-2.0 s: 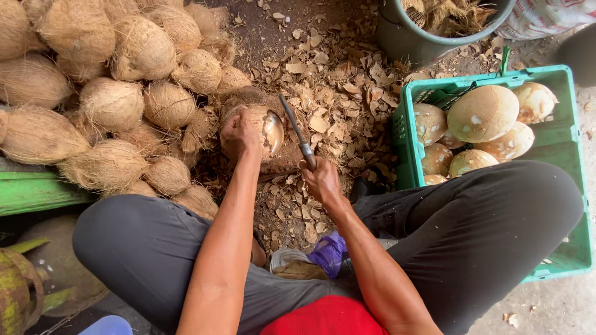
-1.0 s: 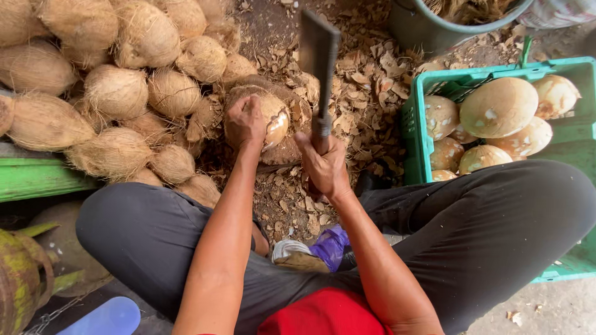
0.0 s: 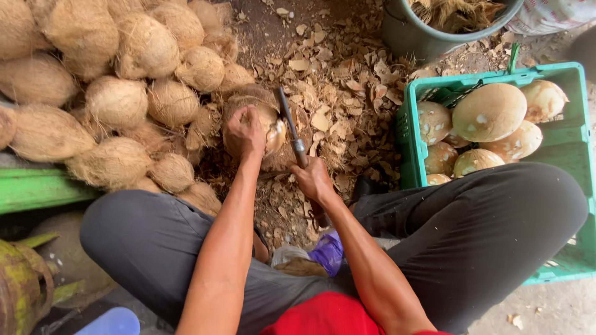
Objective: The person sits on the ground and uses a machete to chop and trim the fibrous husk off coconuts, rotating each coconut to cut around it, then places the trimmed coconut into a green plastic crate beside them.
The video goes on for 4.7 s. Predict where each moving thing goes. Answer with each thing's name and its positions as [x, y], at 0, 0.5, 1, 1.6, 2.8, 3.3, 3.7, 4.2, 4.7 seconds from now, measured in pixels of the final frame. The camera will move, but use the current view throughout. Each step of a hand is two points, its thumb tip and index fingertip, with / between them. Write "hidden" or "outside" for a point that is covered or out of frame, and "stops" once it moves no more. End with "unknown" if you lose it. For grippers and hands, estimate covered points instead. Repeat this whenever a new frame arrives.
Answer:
machete with wooden handle: [295, 140] [298, 148] [298, 141] [311, 120] [299, 141] [297, 140] [298, 140] [301, 125] [301, 146]
left hand: [250, 106]/[255, 114] [258, 108]/[254, 116] [259, 114]/[248, 114] [255, 114]/[248, 118] [255, 114]/[249, 118] [257, 112]/[253, 121] [260, 110]/[253, 121] [260, 114]/[254, 125] [254, 116]/[247, 125]
right hand: [291, 159]/[297, 173] [293, 169]/[299, 176] [292, 166]/[298, 173] [294, 155]/[301, 169] [290, 165]/[297, 172] [290, 163]/[295, 173] [293, 170]/[293, 176] [295, 160]/[298, 168] [293, 172]/[300, 183]

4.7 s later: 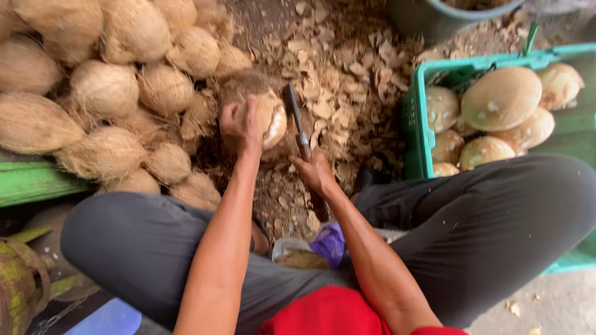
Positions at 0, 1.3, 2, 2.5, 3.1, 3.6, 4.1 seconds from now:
machete with wooden handle: [301, 133] [317, 115] [312, 103] [294, 130] [305, 112] [307, 128] [302, 123]
right hand: [293, 160]/[301, 171] [294, 144]/[299, 157] [294, 146]/[304, 164] [292, 147]/[303, 163] [293, 145]/[304, 163] [299, 151]/[304, 155] [292, 148]/[303, 160]

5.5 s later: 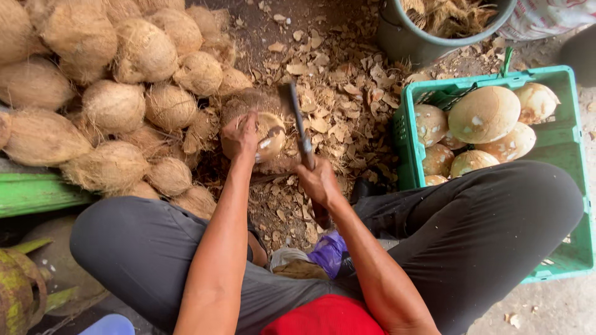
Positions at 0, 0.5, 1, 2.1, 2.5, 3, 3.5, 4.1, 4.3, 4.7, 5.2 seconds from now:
machete with wooden handle: [303, 138] [318, 114] [326, 116] [309, 115] [323, 116] [300, 137] [294, 149] [300, 146] [314, 116] [315, 118] [314, 109]
left hand: [250, 105]/[244, 113] [253, 114]/[248, 121] [249, 110]/[241, 120] [252, 113]/[252, 124] [252, 110]/[249, 121] [251, 113]/[245, 122] [250, 117]/[249, 128] [249, 111]/[251, 124] stops
right hand: [296, 163]/[309, 173] [299, 152]/[304, 167] [295, 151]/[301, 167] [298, 155]/[306, 168] [297, 153]/[305, 170] [289, 160]/[294, 175] [290, 169]/[297, 179] [293, 168]/[299, 176] [302, 154]/[310, 168] [300, 157]/[309, 171] [294, 153]/[305, 169]

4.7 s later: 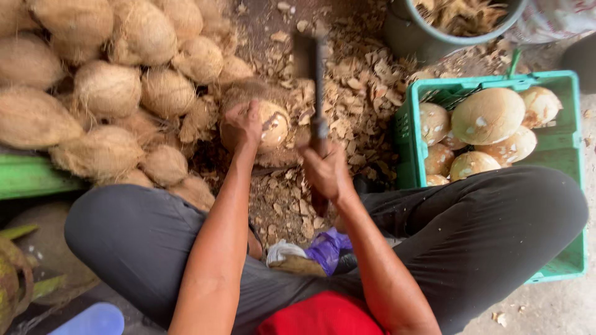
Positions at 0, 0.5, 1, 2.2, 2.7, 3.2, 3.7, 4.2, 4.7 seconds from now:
machete with wooden handle: [319, 112] [319, 103] [300, 139] [299, 135] [298, 147] [296, 143] [303, 136] [297, 132] [299, 126]
left hand: [254, 102]/[248, 110] [252, 100]/[250, 112] [252, 103]/[247, 113] [255, 104]/[251, 112] [254, 104]/[249, 111] [249, 113]/[234, 113] [258, 102]/[246, 106] [257, 102]/[246, 106] [259, 107]/[246, 112]
right hand: [301, 151]/[310, 166] [296, 147]/[306, 164] [293, 154]/[302, 168] [293, 159]/[301, 171] [291, 170]/[293, 172] [292, 170]/[299, 168] [297, 155]/[305, 168] [293, 158]/[302, 170] [297, 151]/[306, 167]

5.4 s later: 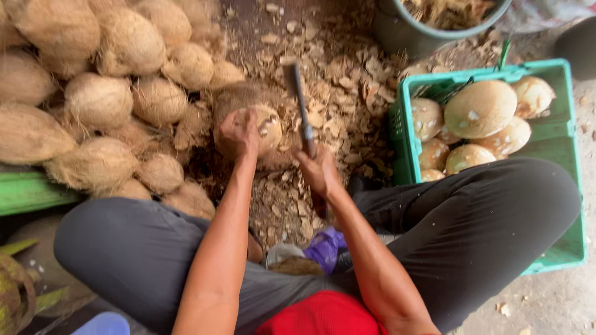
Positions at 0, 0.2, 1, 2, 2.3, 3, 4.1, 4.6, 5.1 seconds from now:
machete with wooden handle: [305, 121] [298, 134] [285, 147] [289, 133] [291, 140] [305, 120] [280, 147] [311, 108] [322, 111]
partly shelled coconut: [252, 131] [251, 132] [243, 131] [248, 125] [250, 126] [252, 129] [239, 137] [251, 127] [251, 128]
left hand: [251, 107]/[240, 112] [249, 106]/[239, 115] [231, 107]/[231, 119] [245, 99]/[244, 113] [240, 100]/[244, 113] [243, 106]/[243, 118] [227, 117]/[226, 123] [245, 103]/[243, 112] [244, 105]/[240, 115]
right hand: [295, 151]/[303, 164] [288, 159]/[294, 170] [281, 170]/[290, 178] [284, 159]/[295, 171] [286, 156]/[296, 169] [289, 150]/[297, 166] [274, 173]/[278, 180] [303, 152]/[306, 156] [299, 153]/[308, 171]

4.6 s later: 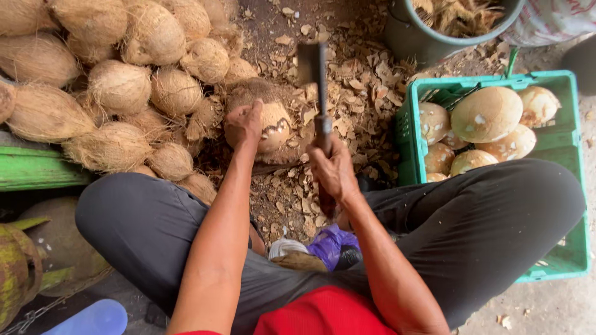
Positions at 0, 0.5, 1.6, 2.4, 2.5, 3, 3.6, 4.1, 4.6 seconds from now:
machete with wooden handle: [322, 110] [333, 113] [307, 132] [302, 131] [313, 119] [318, 134] [309, 131] [305, 139] [303, 138]
left hand: [257, 103]/[254, 111] [256, 104]/[251, 114] [259, 109]/[255, 118] [243, 107]/[242, 116] [247, 107]/[245, 116] [251, 106]/[250, 117] [253, 104]/[249, 112] [242, 110]/[243, 121] [254, 108]/[252, 116]
right hand: [312, 152]/[315, 157] [308, 152]/[316, 171] [302, 154]/[308, 166] [299, 163]/[303, 175] [298, 157]/[304, 171] [296, 152]/[302, 170] [298, 158]/[301, 163] [296, 166]/[302, 175] [300, 165]/[307, 174]

